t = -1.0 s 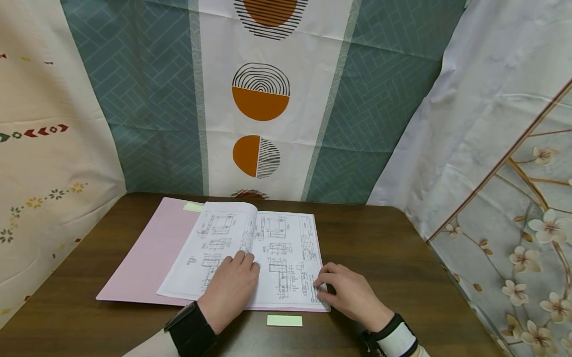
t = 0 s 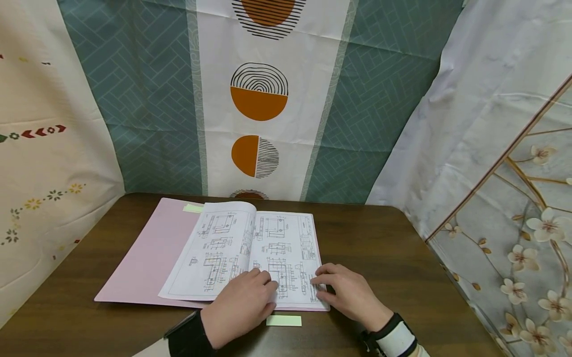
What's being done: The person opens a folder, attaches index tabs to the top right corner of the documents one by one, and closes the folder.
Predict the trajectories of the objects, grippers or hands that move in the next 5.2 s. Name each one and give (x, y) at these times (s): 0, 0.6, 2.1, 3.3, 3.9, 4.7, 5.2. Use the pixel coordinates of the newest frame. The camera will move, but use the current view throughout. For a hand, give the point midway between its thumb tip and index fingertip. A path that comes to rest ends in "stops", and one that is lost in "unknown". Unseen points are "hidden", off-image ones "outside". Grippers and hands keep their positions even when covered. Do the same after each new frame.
pad of green index tabs: (284, 320) (284, 320) (288, 322) (290, 320) (290, 297) (284, 276) (285, 277)
left hand: (271, 301) (280, 325) (278, 329) (281, 322) (281, 300) (274, 281) (275, 282)
right hand: (312, 293) (312, 293) (312, 293) (312, 294) (309, 289) (293, 282) (289, 283)

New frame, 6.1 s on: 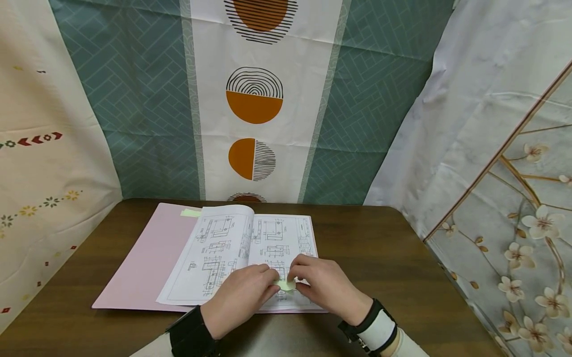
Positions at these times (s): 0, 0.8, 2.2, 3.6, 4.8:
pad of green index tabs: (284, 285) (282, 286) (284, 299) (284, 299) (286, 328)
single green index tab: hidden hidden (287, 285) (298, 269) (299, 267)
left hand: (275, 289) (276, 293) (277, 302) (276, 304) (275, 333)
right hand: (289, 288) (286, 288) (287, 287) (302, 271) (303, 270)

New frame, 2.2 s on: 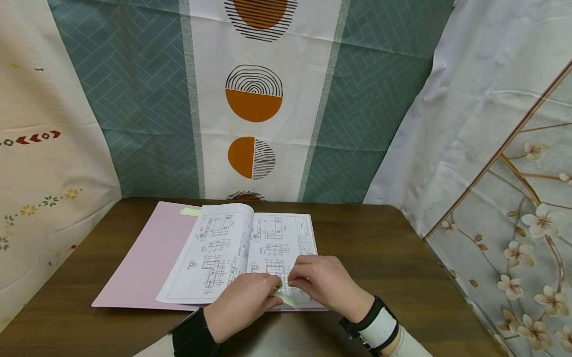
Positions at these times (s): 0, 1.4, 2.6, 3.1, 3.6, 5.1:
pad of green index tabs: (284, 297) (283, 298) (286, 326) (281, 328) stops
single green index tab: (287, 284) (298, 267) (299, 266) (297, 266) (300, 266) (310, 224)
left hand: (277, 301) (276, 303) (275, 331) (277, 318) (269, 300) (269, 299)
right hand: (287, 286) (302, 270) (303, 269) (303, 268) (305, 266) (312, 225)

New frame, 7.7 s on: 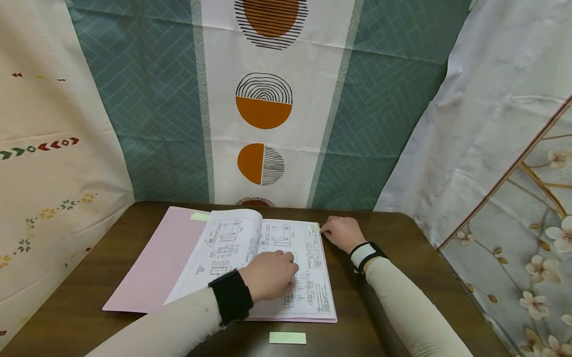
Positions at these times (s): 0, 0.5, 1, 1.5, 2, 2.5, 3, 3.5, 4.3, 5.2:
left hand: (290, 281) (311, 248) (314, 246) (312, 240) (314, 243) (312, 239) (310, 242) (297, 271) (291, 314) (290, 315)
right hand: (321, 233) (321, 233) (320, 233) (320, 233) (320, 233) (320, 233) (320, 233) (320, 240) (319, 262) (324, 286)

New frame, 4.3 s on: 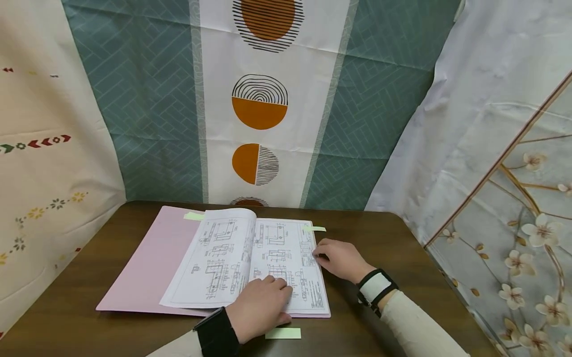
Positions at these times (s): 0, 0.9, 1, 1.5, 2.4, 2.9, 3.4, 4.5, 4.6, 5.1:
single green index tab: (315, 228) (315, 228) (315, 228) (315, 228) (315, 228) (315, 228) (315, 228) (297, 201) (294, 197) (288, 198)
white technical drawing sheet: (284, 263) (284, 263) (284, 263) (284, 263) (287, 262) (288, 261) (288, 260) (284, 232) (282, 232) (275, 239)
left hand: (287, 310) (285, 311) (286, 311) (284, 311) (283, 304) (285, 302) (288, 291) (270, 269) (265, 268) (251, 268)
right hand: (312, 260) (318, 283) (318, 286) (318, 298) (320, 295) (324, 295) (320, 304) stops

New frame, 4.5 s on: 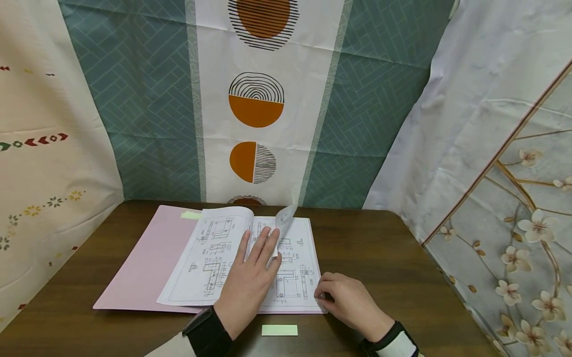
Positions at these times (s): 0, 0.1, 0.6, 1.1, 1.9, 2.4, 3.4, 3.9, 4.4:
single green index tab: (294, 199) (291, 195) (285, 196) (231, 195) hidden hidden hidden hidden hidden
white technical drawing sheet: (279, 228) (278, 228) (270, 235) (237, 238) (213, 254) stops
left hand: (267, 267) (261, 266) (248, 266) (263, 279) (248, 282) (242, 282) (241, 279) (244, 279) (250, 277)

